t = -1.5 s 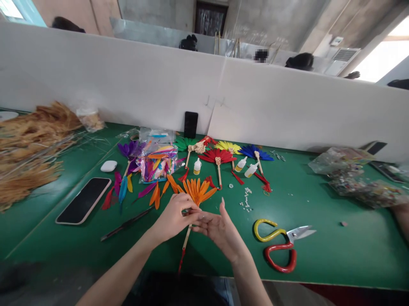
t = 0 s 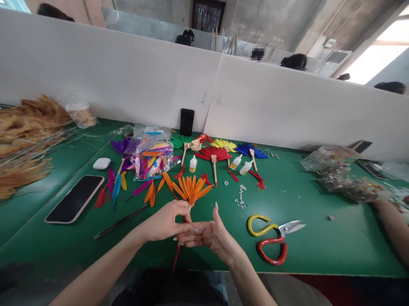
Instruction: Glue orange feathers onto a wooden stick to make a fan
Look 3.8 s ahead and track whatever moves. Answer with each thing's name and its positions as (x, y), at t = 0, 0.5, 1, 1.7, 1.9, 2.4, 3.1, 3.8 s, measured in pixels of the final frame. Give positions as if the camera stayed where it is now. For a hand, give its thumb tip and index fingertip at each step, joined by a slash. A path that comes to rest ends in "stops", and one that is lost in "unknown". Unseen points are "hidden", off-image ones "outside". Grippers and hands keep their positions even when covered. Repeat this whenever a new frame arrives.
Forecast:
left hand: (198, 229)/(190, 231) (194, 225)/(190, 228) (194, 219)/(194, 208) (190, 213)/(191, 216) (194, 215)/(185, 221) (194, 221)/(184, 217) (188, 204)/(190, 206) (187, 200)/(187, 204)
right hand: (217, 203)/(179, 232) (217, 204)/(183, 227) (217, 200)/(185, 212) (216, 202)/(185, 214) (213, 205)/(184, 216) (207, 203)/(179, 214) (208, 199)/(179, 207) (211, 194)/(179, 204)

